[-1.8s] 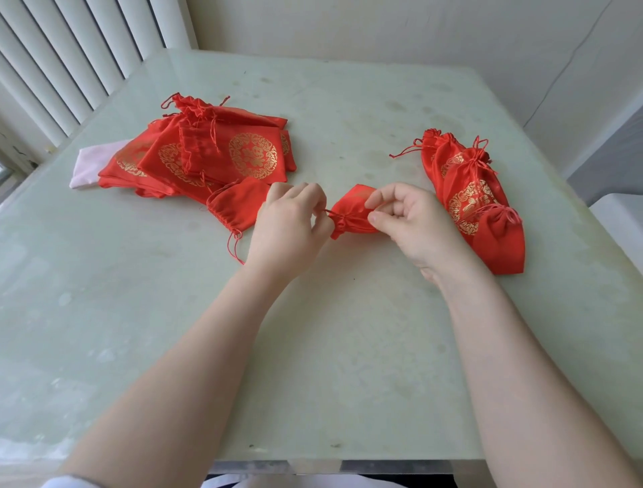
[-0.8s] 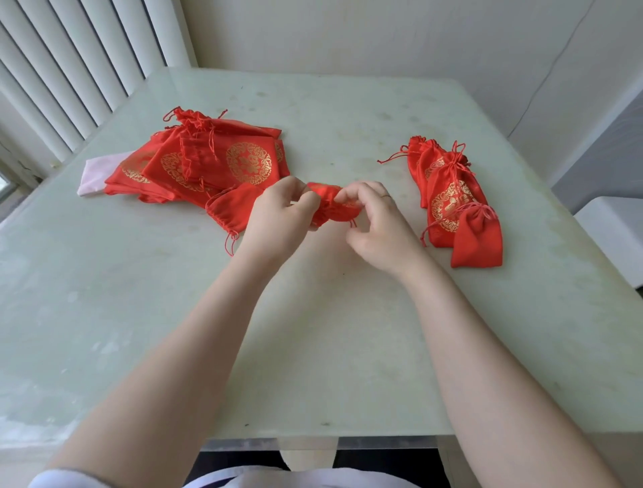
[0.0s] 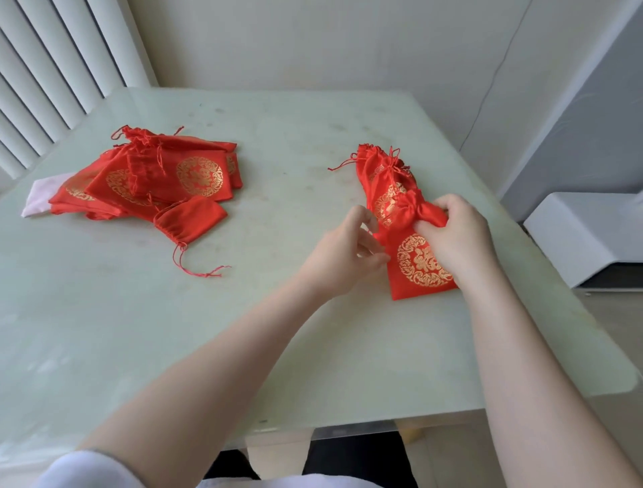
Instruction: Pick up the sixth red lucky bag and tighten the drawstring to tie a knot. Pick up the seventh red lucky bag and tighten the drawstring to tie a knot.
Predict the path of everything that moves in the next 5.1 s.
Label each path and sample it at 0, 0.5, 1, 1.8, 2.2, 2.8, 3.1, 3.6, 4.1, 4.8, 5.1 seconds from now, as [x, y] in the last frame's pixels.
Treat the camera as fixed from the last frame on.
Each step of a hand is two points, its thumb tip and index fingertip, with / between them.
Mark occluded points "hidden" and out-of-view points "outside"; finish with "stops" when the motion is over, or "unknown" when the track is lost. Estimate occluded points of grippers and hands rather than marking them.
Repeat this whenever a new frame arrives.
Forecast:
red satin drawstring bag with gold emblem: [419, 252] [446, 251] [428, 247] stops
small plain red drawstring pouch: [190, 219] [190, 219] [202, 213] [276, 190] [277, 208] [274, 213] [269, 215] [282, 213] [284, 224] [281, 236] [285, 239]
left hand: [387, 257]/[375, 233] [354, 238]/[352, 235] [178, 224]/[186, 215] [252, 203]/[269, 179] [255, 201]/[256, 191] [253, 206]/[260, 202] [249, 197]/[245, 212] [222, 177]/[205, 208] [202, 174]/[204, 187] [278, 208]/[273, 207] [280, 219]/[281, 231]
right hand: [412, 216]/[420, 209] [386, 215]/[380, 194] [246, 241]/[243, 237] [271, 203]/[263, 202] [285, 194]/[281, 201] [292, 198]/[286, 216] [308, 201]/[310, 224] [342, 169]/[344, 189] [316, 181]/[300, 180] [284, 199]/[267, 206] [280, 201]/[267, 206]

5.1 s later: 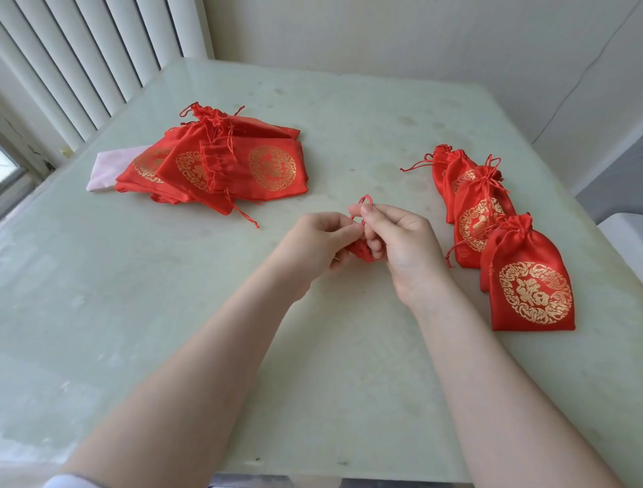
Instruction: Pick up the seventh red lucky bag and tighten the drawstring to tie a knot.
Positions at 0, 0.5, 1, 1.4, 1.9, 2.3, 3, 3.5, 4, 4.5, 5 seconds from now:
small plain red drawstring pouch: [360, 249] [356, 235] [363, 248] [356, 241] [358, 240] [362, 241] [364, 240] [348, 240] [352, 248] [364, 237] [364, 234]
left hand: [359, 226]/[361, 241] [346, 213]/[344, 229] [366, 243]/[371, 260] [358, 220]/[362, 236] [361, 221]/[366, 229] [360, 221]/[366, 226] [361, 229]/[358, 235] [341, 227]/[345, 223] [351, 226]/[359, 222] [350, 217]/[362, 224] [332, 200]/[343, 207]
right hand: [362, 206]/[349, 212] [387, 204]/[376, 188] [359, 214]/[352, 192] [360, 228]/[355, 214] [362, 222]/[374, 219] [363, 225]/[355, 222] [366, 226]/[368, 236] [346, 237]/[348, 241] [350, 237]/[350, 242] [391, 203]/[391, 221] [410, 196]/[408, 211]

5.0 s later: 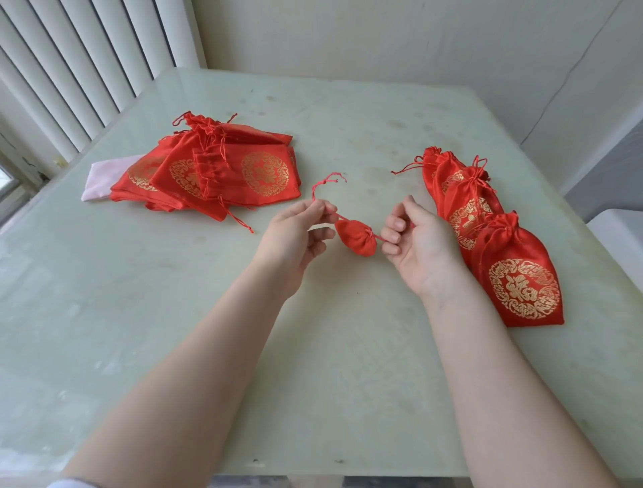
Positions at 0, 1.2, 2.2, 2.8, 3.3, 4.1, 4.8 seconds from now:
small plain red drawstring pouch: [356, 236] [357, 247] [374, 267] [361, 245] [359, 246] [351, 238] [351, 249]
left hand: [323, 204]/[334, 210] [351, 219]/[355, 228] [368, 235]/[376, 264] [347, 216]/[354, 229] [348, 212]/[354, 230] [343, 218]/[345, 229] [344, 213]/[347, 213]
right hand: [400, 198]/[397, 212] [374, 213]/[358, 204] [362, 208]/[350, 185] [361, 215]/[344, 210] [346, 222]/[346, 211] [361, 218]/[347, 216] [358, 222]/[354, 227]

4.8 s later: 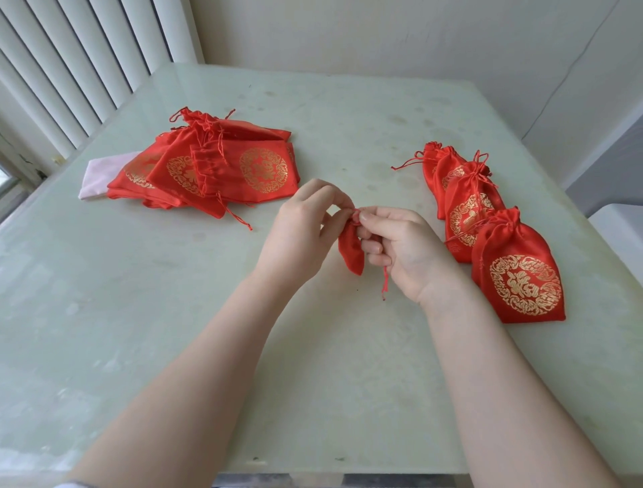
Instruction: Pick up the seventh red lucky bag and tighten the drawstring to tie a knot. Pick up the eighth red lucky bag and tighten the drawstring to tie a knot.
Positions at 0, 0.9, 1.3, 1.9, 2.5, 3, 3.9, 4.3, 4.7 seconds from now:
small plain red drawstring pouch: [351, 246] [355, 241] [357, 239] [368, 212] [407, 164] [402, 161] stops
red satin drawstring bag with gold emblem: [247, 170] [247, 170] [247, 170] [247, 170] [247, 170] [250, 167] [258, 199] [266, 204] [259, 208]
left hand: [344, 209]/[347, 209] [326, 211]/[324, 214] [332, 213]/[340, 222] [351, 173]/[362, 181] [382, 168]/[402, 155] [271, 168]/[281, 164] [291, 227]/[305, 220] [251, 209]/[262, 203] [245, 201]/[207, 165]
right hand: [358, 218]/[354, 223] [365, 223]/[367, 207] [377, 218]/[386, 205] [371, 203]/[381, 196] [427, 163]/[418, 152] [355, 177]/[345, 176] [328, 206]/[324, 199] [285, 185]/[295, 159] [282, 215]/[282, 213]

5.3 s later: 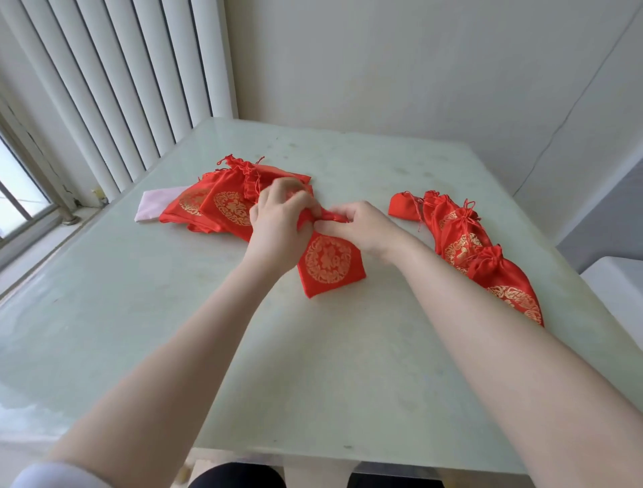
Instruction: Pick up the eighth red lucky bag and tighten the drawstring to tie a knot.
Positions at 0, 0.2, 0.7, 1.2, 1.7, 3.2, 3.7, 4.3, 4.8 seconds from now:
red satin drawstring bag with gold emblem: [328, 254] [340, 242] [341, 251] [363, 218] [357, 262] [363, 246] [357, 250] [354, 251] [356, 245]
left hand: [304, 221]/[313, 212] [323, 206]/[305, 180] [314, 205]/[294, 225] [298, 176]/[312, 181] [294, 154]/[308, 174] [356, 244]/[356, 253] [360, 259]/[360, 272] [354, 242]/[351, 266] [355, 237]/[365, 258]
right hand: [311, 227]/[310, 223] [331, 209]/[325, 209] [368, 218]/[391, 238] [425, 173]/[435, 190] [390, 178]/[376, 185] [366, 231]/[356, 238] [372, 232]/[360, 222] [359, 248]/[344, 231] [354, 225]/[359, 243]

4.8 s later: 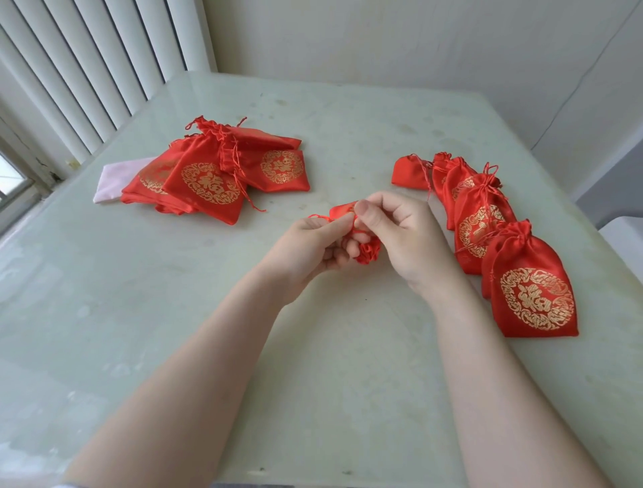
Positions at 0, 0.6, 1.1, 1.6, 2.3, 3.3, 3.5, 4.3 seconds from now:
red satin drawstring bag with gold emblem: [354, 228] [352, 204] [345, 218] [337, 225] [350, 242] [359, 222] [360, 224] [348, 226]
left hand: [353, 217]/[366, 243] [351, 227]/[353, 237] [340, 222]/[338, 223] [335, 213]/[333, 211] [344, 231]/[345, 231] [305, 220]/[322, 217] [312, 214]/[325, 213] [351, 227]/[360, 240]
right hand: [351, 203]/[357, 226] [349, 234]/[346, 233] [344, 235]/[348, 240] [339, 227]/[335, 220] [363, 220]/[367, 226] [398, 208]/[414, 223] [375, 210]/[375, 235] [355, 211]/[342, 218]

